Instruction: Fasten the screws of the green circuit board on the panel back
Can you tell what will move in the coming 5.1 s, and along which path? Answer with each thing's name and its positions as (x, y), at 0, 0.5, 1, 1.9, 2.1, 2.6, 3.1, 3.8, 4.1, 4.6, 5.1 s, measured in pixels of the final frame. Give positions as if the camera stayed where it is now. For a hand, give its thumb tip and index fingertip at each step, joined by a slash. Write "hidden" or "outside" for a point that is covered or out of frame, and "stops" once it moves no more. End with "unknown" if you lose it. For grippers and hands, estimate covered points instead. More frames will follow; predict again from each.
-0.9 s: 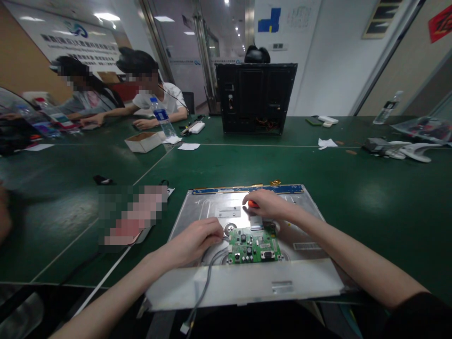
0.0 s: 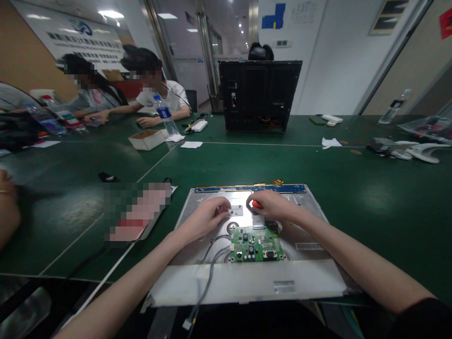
orange and black screwdriver: (257, 204) (257, 205) (269, 205) (292, 257) (292, 256) (294, 242) (292, 230) (293, 258) (297, 263) (299, 259) (307, 241)
green circuit board with gray cable: (256, 244) (256, 244) (256, 244) (255, 244) (255, 243) (255, 233) (254, 226) (256, 245) (256, 246) (257, 242) (267, 225)
silver metal display panel: (250, 243) (250, 243) (250, 243) (250, 243) (250, 243) (250, 243) (250, 243) (250, 243) (250, 243) (252, 240) (262, 223)
left hand: (229, 212)/(228, 216) (212, 238)/(212, 244) (224, 210)/(227, 216) (225, 237)/(234, 236) (227, 236)/(235, 236) (224, 232)/(235, 231) (225, 231)/(235, 233) (228, 253)/(240, 231) (225, 256)/(235, 226) (229, 250)/(238, 221) (244, 231)/(250, 208)
right hand: (252, 209)/(248, 209) (253, 209)/(248, 211) (261, 206)/(254, 204) (285, 245)/(273, 239) (287, 242)/(273, 237) (285, 239)/(274, 234) (285, 228)/(273, 228) (293, 250)/(273, 241) (300, 263)/(273, 243) (288, 257)/(274, 240) (296, 239)/(283, 223)

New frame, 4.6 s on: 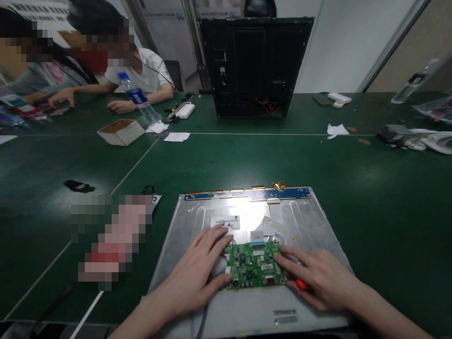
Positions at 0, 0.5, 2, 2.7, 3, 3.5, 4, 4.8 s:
orange and black screwdriver: (302, 284) (311, 261) (292, 196) (291, 197) (291, 196) (285, 183) (266, 188) (267, 191)
green circuit board with gray cable: (256, 265) (267, 243) (269, 228) stops
silver metal display panel: (250, 259) (261, 237) (264, 225) stops
left hand: (225, 273)/(235, 239) (242, 248)/(248, 221) (245, 218)/(247, 221) stops
right hand: (291, 281)/(274, 258) (299, 257)/(285, 237) (294, 173)/(282, 190) (294, 172)/(282, 190) (295, 171)/(284, 191) (286, 182)/(283, 184) (257, 198)/(259, 195) (264, 199)/(260, 180)

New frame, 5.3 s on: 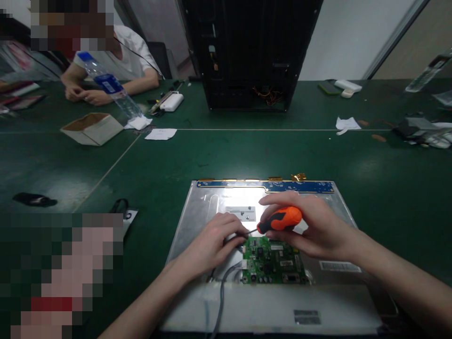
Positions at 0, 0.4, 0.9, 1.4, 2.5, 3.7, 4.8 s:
orange and black screwdriver: (273, 222) (276, 225) (275, 225) (269, 228) (259, 232) (255, 232) (253, 225)
right hand: (270, 234)/(260, 208) (275, 236)/(266, 219) (272, 234)/(263, 218) (263, 237)/(249, 207) (260, 239)/(231, 214) (258, 241)/(233, 212) (258, 235)/(236, 210)

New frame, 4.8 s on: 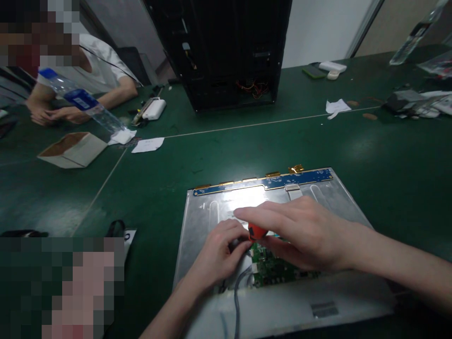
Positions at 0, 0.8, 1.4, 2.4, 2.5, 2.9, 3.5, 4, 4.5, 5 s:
orange and black screwdriver: (256, 231) (262, 236) (260, 230) (254, 234) (253, 234) (256, 230) (263, 237) (263, 241) (262, 242) (261, 238)
right hand: (263, 239)/(235, 219) (266, 239)/(237, 224) (268, 231)/(241, 222) (260, 238)/(233, 217) (260, 239)/(232, 221) (262, 237)/(241, 222) (259, 246)/(248, 229) (262, 249)/(245, 235) (260, 251)/(245, 234) (265, 243)/(242, 230)

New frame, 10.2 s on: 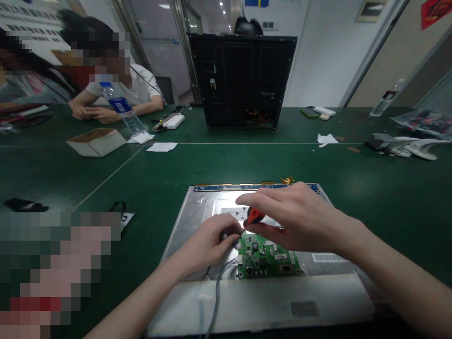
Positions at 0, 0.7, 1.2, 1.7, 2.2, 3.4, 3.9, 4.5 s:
right hand: (250, 223)/(239, 209) (252, 221)/(240, 208) (255, 220)/(240, 208) (256, 223)/(240, 210) (257, 225)/(239, 209) (259, 221)/(242, 210) stops

